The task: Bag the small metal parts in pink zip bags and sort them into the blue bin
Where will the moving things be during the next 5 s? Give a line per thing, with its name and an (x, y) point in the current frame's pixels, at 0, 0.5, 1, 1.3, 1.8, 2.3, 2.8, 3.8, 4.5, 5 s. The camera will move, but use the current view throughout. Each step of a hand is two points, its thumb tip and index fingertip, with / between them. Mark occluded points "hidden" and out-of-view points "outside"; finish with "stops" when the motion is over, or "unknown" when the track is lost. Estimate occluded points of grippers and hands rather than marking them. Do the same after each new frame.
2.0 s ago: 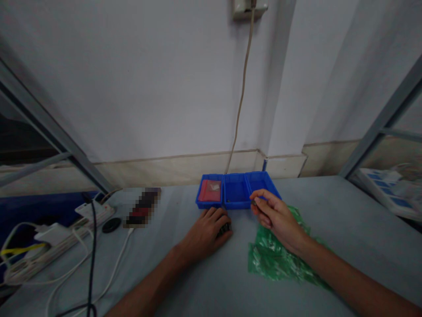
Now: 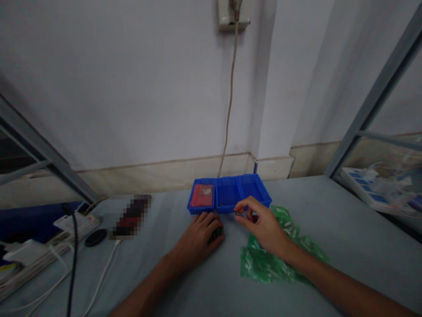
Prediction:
small dark metal part: (237, 213) (242, 205) (239, 216) (235, 216) (243, 203) (240, 219) (244, 207) (236, 213) (241, 208) (233, 219)
right hand: (236, 217)/(235, 212) (244, 203)/(239, 204) (235, 219)/(237, 215) (235, 219)/(231, 215) (244, 200)/(239, 201) (232, 221)/(240, 222) (243, 201)/(240, 213) (239, 216)/(230, 212) (240, 204)/(237, 206) (235, 221)/(230, 217)

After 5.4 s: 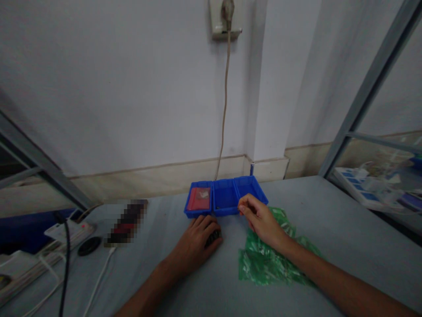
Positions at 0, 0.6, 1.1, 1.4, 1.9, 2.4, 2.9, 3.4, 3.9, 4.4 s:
small dark metal part: (240, 209) hidden hidden hidden (222, 207) stops
small dark metal part: hidden hidden hidden hidden (221, 234) (221, 234) (222, 236) (228, 232) (242, 204) (240, 205)
right hand: (238, 205)/(239, 210) (240, 216)/(234, 205) (229, 240)/(223, 234) (228, 246)/(222, 243) (229, 246)/(220, 244) (229, 246)/(220, 243) (228, 248)/(217, 248) (230, 233)/(225, 235) (242, 201)/(240, 207) (240, 203)/(239, 205)

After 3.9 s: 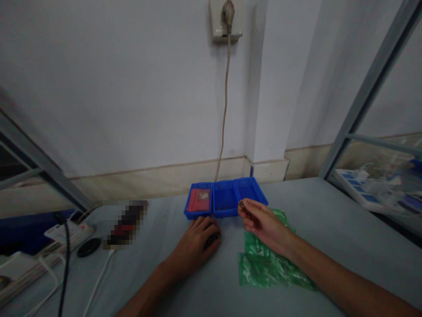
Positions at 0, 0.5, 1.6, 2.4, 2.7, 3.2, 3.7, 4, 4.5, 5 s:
small dark metal part: (241, 205) (239, 206) (245, 209) (239, 211) (235, 218) (234, 218) (240, 213) (241, 207) (239, 210) (235, 215)
right hand: (242, 203)/(240, 209) (240, 205)/(239, 206) (242, 200)/(246, 215) (238, 206)/(241, 208) (235, 220)/(234, 218) (232, 222)/(233, 216) (238, 208)/(235, 212) (241, 204)/(237, 206) (234, 214)/(238, 210) (235, 219)/(231, 214)

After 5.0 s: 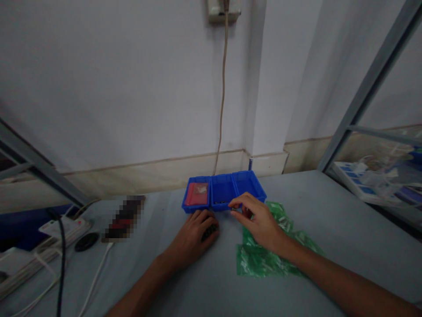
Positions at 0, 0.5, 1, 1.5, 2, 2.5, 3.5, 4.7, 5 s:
small dark metal part: (233, 209) (240, 200) (238, 198) (234, 209) (232, 209) (236, 202) (234, 210) (237, 206) (237, 204)
right hand: (232, 212)/(229, 208) (239, 195)/(235, 199) (238, 197)/(237, 195) (232, 211)/(233, 207) (232, 206)/(230, 206) (236, 200)/(233, 200) (231, 214)/(233, 208) (237, 201)/(233, 205) (238, 202)/(233, 204)

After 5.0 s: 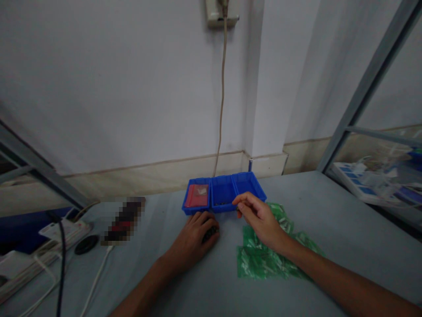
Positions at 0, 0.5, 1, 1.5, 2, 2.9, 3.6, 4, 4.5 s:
right hand: (238, 203)/(233, 205) (236, 210)/(234, 204) (235, 204)/(234, 205) (238, 201)/(235, 204) (238, 206)/(234, 205) (238, 201)/(236, 202) (242, 198)/(240, 196) (234, 206)/(236, 201) (231, 209)/(232, 208)

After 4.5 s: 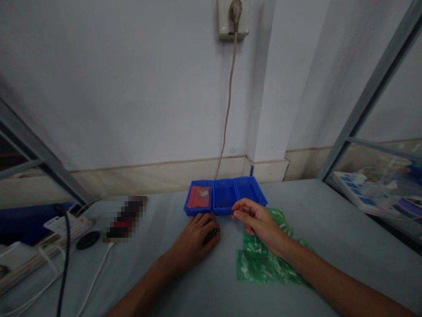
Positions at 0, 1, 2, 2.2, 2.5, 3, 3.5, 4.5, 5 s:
small dark metal part: (234, 212) (234, 211) (241, 205) (241, 205) (236, 210) (235, 210) (238, 205) stops
right hand: (233, 211)/(234, 211) (234, 209)/(233, 210) (241, 201)/(237, 204) (241, 201)/(237, 203) (237, 213)/(234, 207) (237, 214)/(233, 210) (238, 207)/(236, 204) (238, 210)/(240, 210) (239, 207)/(241, 207)

